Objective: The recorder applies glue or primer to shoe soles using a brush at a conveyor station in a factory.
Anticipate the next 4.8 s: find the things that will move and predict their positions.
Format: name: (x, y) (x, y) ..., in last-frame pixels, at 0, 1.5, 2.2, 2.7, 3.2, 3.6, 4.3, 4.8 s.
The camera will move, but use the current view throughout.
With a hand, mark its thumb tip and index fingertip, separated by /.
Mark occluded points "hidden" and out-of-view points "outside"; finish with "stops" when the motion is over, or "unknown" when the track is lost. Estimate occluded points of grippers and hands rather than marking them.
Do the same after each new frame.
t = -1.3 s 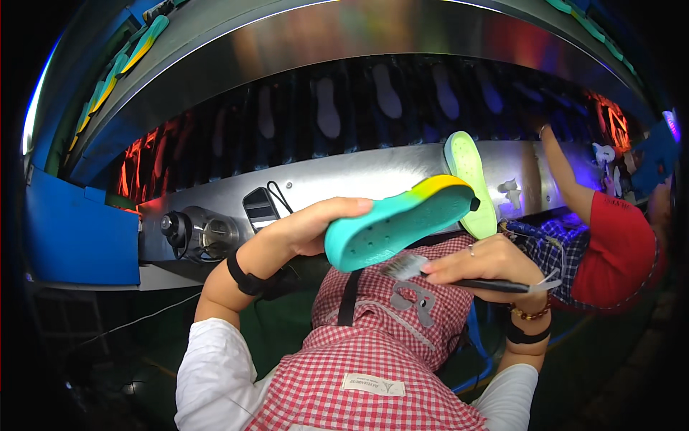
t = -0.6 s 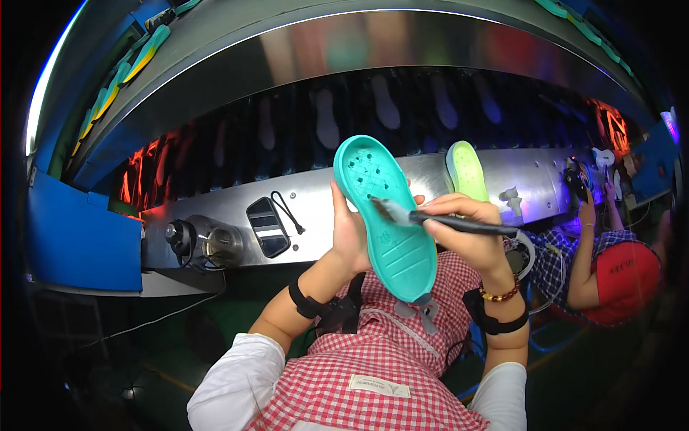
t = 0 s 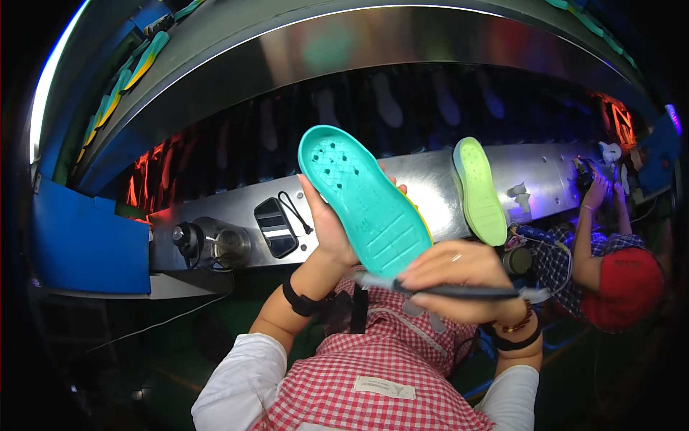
black-handled glue brush: (436, 289) (445, 301) (469, 271) (505, 177) (498, 209) (505, 213) (514, 211) (503, 214)
teal and yellow shoe sole: (365, 203) (409, 151) (412, 229) (420, 199) outside (165, 41) stops
left hand: (299, 174)/(381, 161) (354, 161)/(402, 161) (392, 217)/(411, 216) (394, 191)/(423, 195) (170, 65)/(212, 22) (310, 220)/(282, 204) outside outside
right hand: (419, 289)/(412, 274) (429, 306)/(419, 292) (469, 276)/(449, 270) (488, 179)/(483, 164) (507, 214)/(497, 195) (514, 219)/(507, 204) (511, 221)/(514, 207) (496, 218)/(495, 205)

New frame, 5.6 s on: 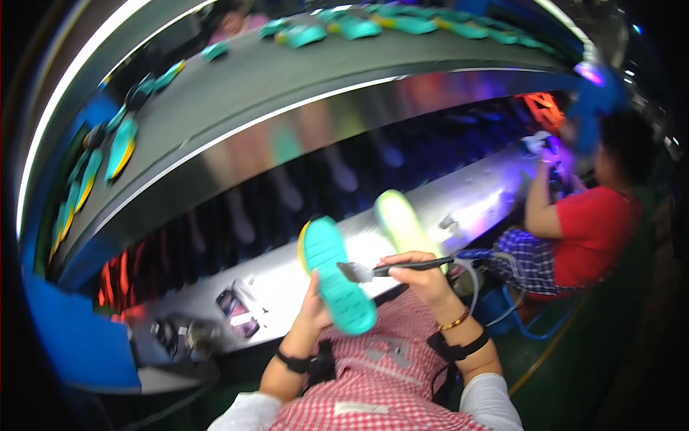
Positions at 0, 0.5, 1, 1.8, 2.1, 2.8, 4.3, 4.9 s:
black-handled glue brush: (396, 268) (358, 268) (365, 283) (380, 292) (379, 293) (381, 312) (393, 274) (370, 269)
teal and yellow shoe sole: (336, 276) (347, 278) (341, 282) (271, 260) (268, 255) (362, 251) (339, 286) (321, 280)
left hand: (307, 268)/(346, 265) (302, 266)/(342, 253) (293, 265)/(343, 252) (222, 273)/(275, 231) (217, 272)/(268, 228) (312, 274)/(342, 257) (310, 264)/(339, 260) (295, 263)/(325, 265)
right hand: (392, 272)/(385, 260) (344, 268)/(340, 257) (358, 289)/(349, 275) (370, 308)/(361, 295) (374, 308)/(366, 295) (376, 324)/(362, 314) (382, 277)/(379, 270) (363, 269)/(360, 263)

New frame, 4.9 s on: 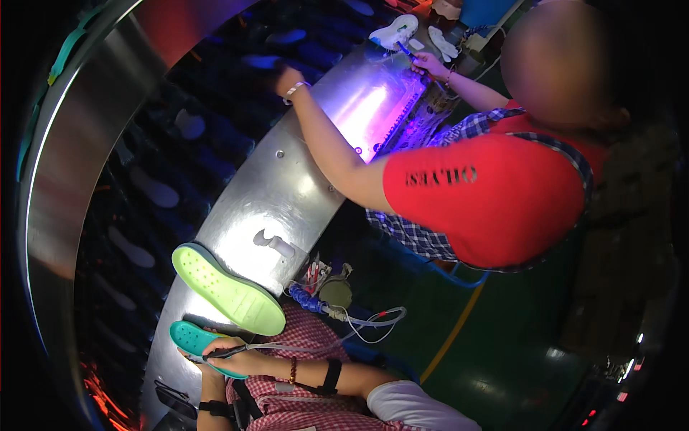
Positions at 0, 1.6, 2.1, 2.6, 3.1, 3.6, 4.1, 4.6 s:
black-handled glue brush: (219, 353) (197, 343) (199, 338) (209, 360) (202, 393) (212, 430) outside outside
teal and yellow shoe sole: (207, 347) (218, 337) (221, 330) (213, 340) (194, 380) (181, 401) (156, 414) (138, 404)
left hand: (180, 347)/(201, 331) (190, 338)/(211, 323) (193, 329)/(210, 312) (174, 342)/(187, 317) (156, 385)/(166, 357) (145, 406)/(148, 377) (135, 423)/(126, 391) (146, 425)/(137, 397)
right hand: (211, 361)/(206, 354) (189, 352)/(188, 348) (193, 347)/(191, 343) (205, 373)/(196, 361) (201, 400)/(192, 392) outside outside outside

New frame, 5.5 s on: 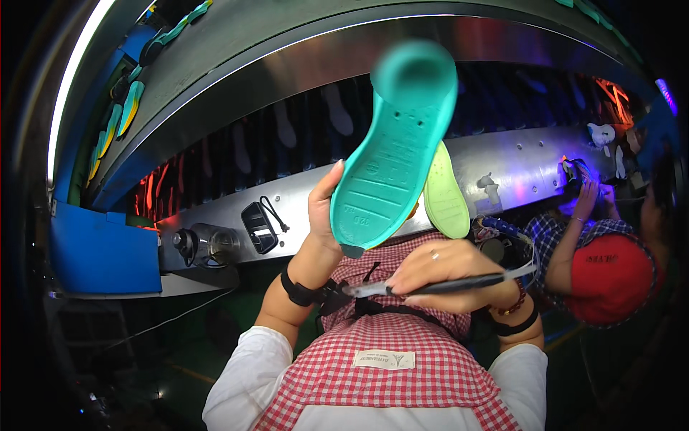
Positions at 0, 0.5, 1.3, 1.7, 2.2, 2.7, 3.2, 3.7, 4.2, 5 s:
black-handled glue brush: (428, 287) (450, 272) (440, 224) (440, 198) (423, 227) (462, 202) (470, 204) (464, 199) (464, 199) (438, 203)
teal and yellow shoe sole: (394, 151) (411, 221) (406, 199) (392, 191) (370, 193) (158, 72) (142, 86) stops
teal and yellow shoe sole: hidden hidden hidden hidden outside outside outside outside (244, 73) (386, 209)
left hand: (341, 163)/(389, 158) (385, 202)/(407, 206) (370, 191)/(395, 191) (357, 191)/(383, 186) (342, 196)/(363, 185) (139, 111)/(162, 82) outside (307, 2)/outside (207, 119)/(213, 100) (338, 175)/(394, 171)
right hand: (413, 292)/(405, 281) (439, 273)/(422, 272) (425, 233)/(413, 219) (435, 199)/(427, 187) (421, 222)/(414, 213) (473, 208)/(466, 194) (465, 207)/(466, 196) (461, 203)/(458, 190) (465, 201)/(462, 190) (433, 206)/(423, 191)

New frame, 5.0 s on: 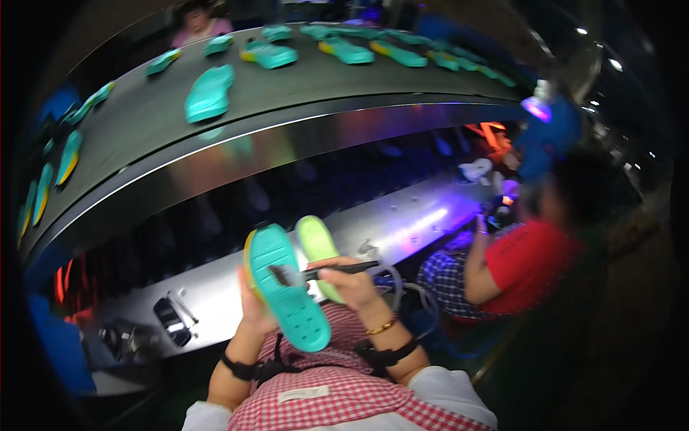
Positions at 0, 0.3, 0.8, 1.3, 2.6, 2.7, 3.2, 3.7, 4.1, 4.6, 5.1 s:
black-handled glue brush: (326, 272) (311, 262) (298, 315) (296, 295) (313, 313) (303, 293) (305, 317) (324, 298) (333, 304) (297, 298) (310, 332)
teal and yellow shoe sole: (284, 287) (285, 292) (245, 280) (261, 290) (199, 274) (202, 268) (278, 254) (285, 292) (259, 286) (255, 284) (238, 281)
left hand: (239, 263)/(285, 252) (238, 273)/(282, 259) (206, 269)/(246, 253) (214, 269)/(259, 252) (143, 287)/(195, 235) (147, 283)/(199, 232) (233, 278)/(263, 265) (246, 282)/(274, 284) (199, 282)/(238, 276) (197, 269)/(244, 246) (179, 274)/(227, 238)
right hand: (323, 275)/(311, 265) (305, 266)/(299, 257) (287, 318)/(279, 309) (285, 307)/(272, 300) (306, 322)/(292, 314) (303, 307)/(292, 297) (305, 329)/(290, 320) (331, 314)/(313, 309) (331, 316)/(317, 306) (294, 307)/(284, 298) (299, 334)/(285, 324)

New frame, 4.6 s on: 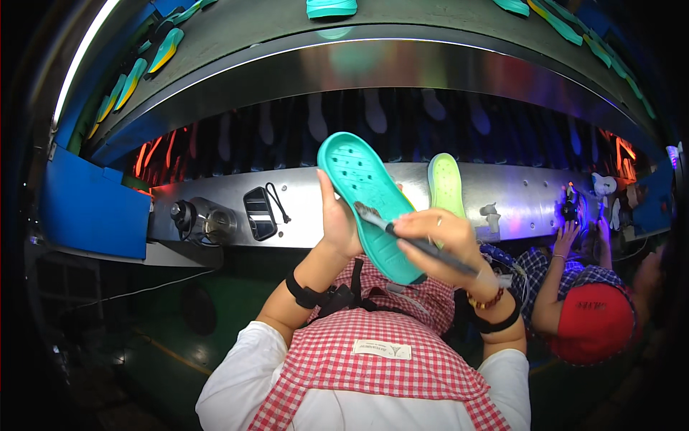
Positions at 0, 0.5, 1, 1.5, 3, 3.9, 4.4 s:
black-handled glue brush: (418, 241) (418, 286) (438, 227) (423, 260) (438, 233) (491, 211) (468, 215)
teal and yellow shoe sole: (165, 51) (165, 51) (165, 51) (165, 51) (165, 51) (188, 27) (201, 11)
teal and yellow shoe sole: (372, 207) (357, 198) (353, 155) (376, 145) (412, 199) hidden hidden
left hand: (312, 171)/(376, 162) (291, 171)/(362, 148) (299, 157)/(358, 135) (327, 166)/(381, 149) (370, 187)/(400, 191) (183, 75)/(208, 51) (284, 61)/(275, 46)
right hand: (409, 249)/(405, 237) (405, 282)/(397, 268) (440, 234)/(432, 219) (416, 261)/(406, 247) (438, 239)/(426, 223) (496, 213)/(491, 200) (471, 214)/(464, 207)

